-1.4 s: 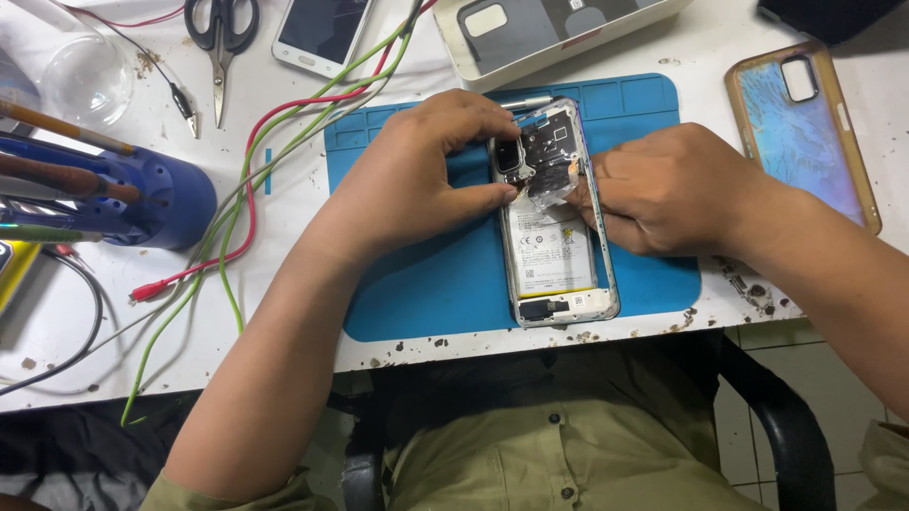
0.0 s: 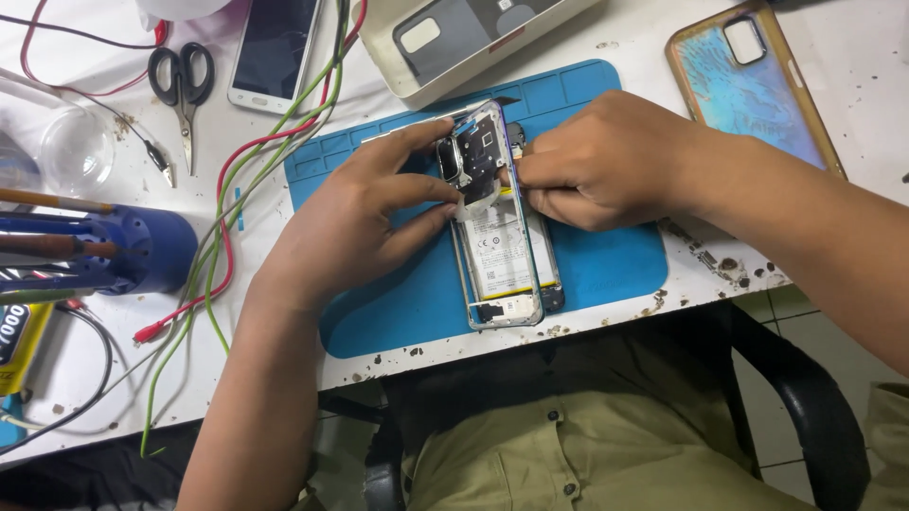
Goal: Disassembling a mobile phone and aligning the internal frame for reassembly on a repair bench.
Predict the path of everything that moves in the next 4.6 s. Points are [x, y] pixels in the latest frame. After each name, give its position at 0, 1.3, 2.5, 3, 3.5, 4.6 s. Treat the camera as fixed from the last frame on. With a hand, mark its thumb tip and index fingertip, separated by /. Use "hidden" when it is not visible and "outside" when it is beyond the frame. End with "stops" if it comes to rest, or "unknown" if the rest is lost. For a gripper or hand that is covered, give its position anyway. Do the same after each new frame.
phone mid-frame with purple edge: [491, 216] [496, 214] [516, 217] [525, 217] [530, 220] [506, 219]
left hand: [451, 212]/[458, 197] [458, 206]/[465, 196] [476, 195]/[469, 138] [484, 196]/[479, 134] [489, 197]/[487, 133] [465, 204]/[460, 134]
right hand: [540, 185]/[552, 191] [541, 191]/[544, 190] [555, 184]/[564, 191] [572, 174]/[565, 190] [576, 171]/[555, 188] [563, 175]/[585, 179]

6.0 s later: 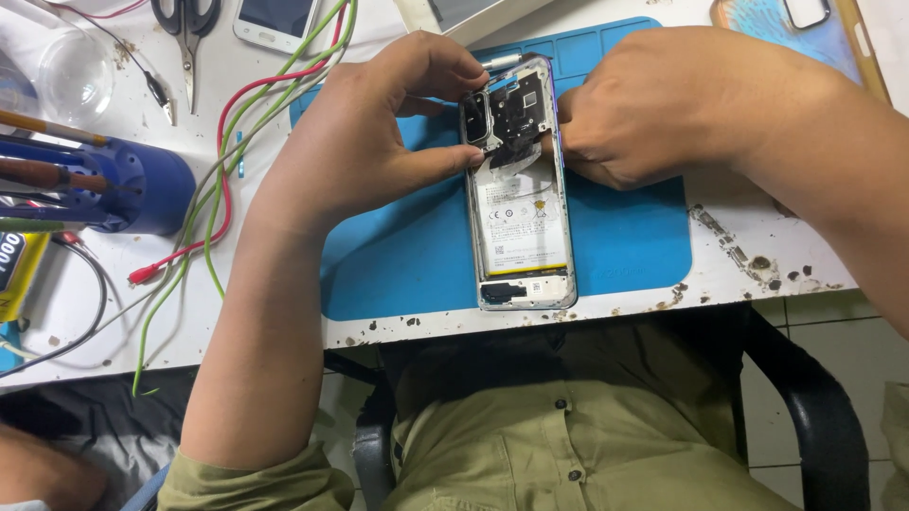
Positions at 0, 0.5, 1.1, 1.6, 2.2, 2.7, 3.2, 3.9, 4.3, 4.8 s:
right hand: [578, 154]/[591, 142] [580, 155]/[582, 145] [580, 150]/[586, 142] [581, 149]/[577, 147] [584, 140]/[577, 140] [578, 117]/[584, 122] [584, 115]/[580, 120] [585, 128]/[560, 129] [578, 130]/[543, 132] [568, 114]/[555, 112]

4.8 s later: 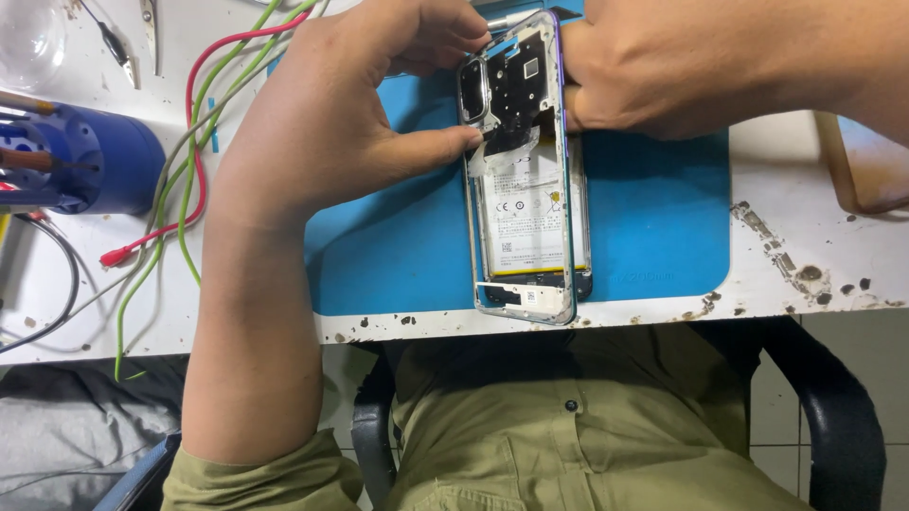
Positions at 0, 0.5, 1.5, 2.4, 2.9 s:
right hand: [594, 82]/[578, 79] [673, 59]/[647, 53] [615, 55]/[582, 39] [608, 89]/[584, 89] [615, 94]/[564, 108]

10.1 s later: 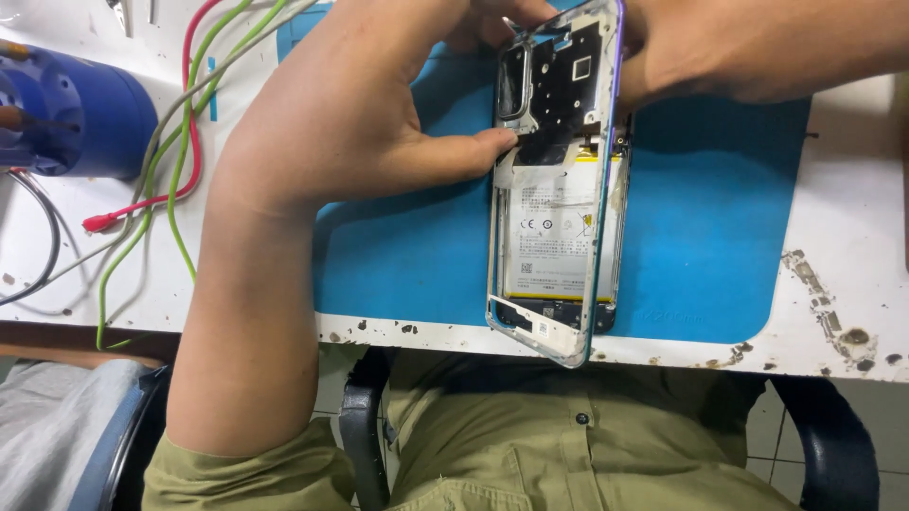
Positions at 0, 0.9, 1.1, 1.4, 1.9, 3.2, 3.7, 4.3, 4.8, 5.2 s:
phone mid-frame with purple edge: [551, 182] [522, 199] [522, 202] [527, 198] [530, 198] [568, 196] [568, 196] [563, 196] [555, 199] [544, 195]
left hand: [502, 131]/[538, 14] [535, 151]/outside [524, 137]/[571, 19] [539, 138]/[573, 20] [548, 147]/[571, 14] [554, 158]/[577, 9] [551, 158]/[575, 8] [549, 157]/[572, 5] [544, 162]/[571, 8] [537, 158]/[563, 0]

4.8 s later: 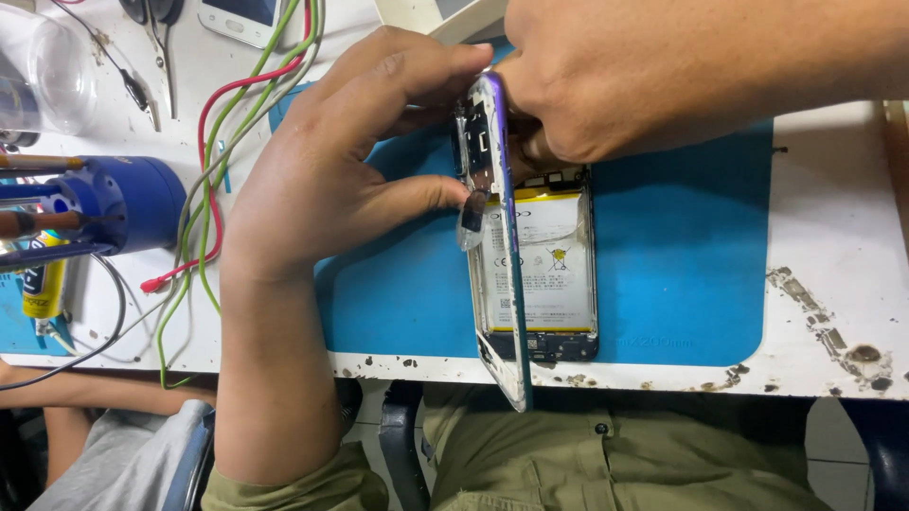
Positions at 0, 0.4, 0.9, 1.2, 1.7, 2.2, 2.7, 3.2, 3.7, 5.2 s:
phone mid-frame with purple edge: [494, 236] [487, 231] [481, 235] [486, 233] [485, 239] [483, 241] [502, 236] [493, 237] [497, 239] [497, 269]
left hand: [477, 203]/[483, 59] [478, 196]/[472, 54] [474, 195]/[465, 57] [480, 200]/[471, 48] [477, 206]/[471, 49] [485, 194]/[478, 50] [496, 196]/[487, 43] [483, 201]/[484, 48] [486, 200]/[482, 50] [420, 211]/[442, 126]
right hand: [557, 113]/[541, 100] [534, 150]/[566, 131] [537, 148]/[564, 126] [553, 141]/[546, 139] [555, 117]/[539, 102] [585, 105]/[567, 90] [567, 122]/[591, 103] [562, 109]/[559, 90] [594, 112]/[593, 96] [655, 230]/[633, 122]

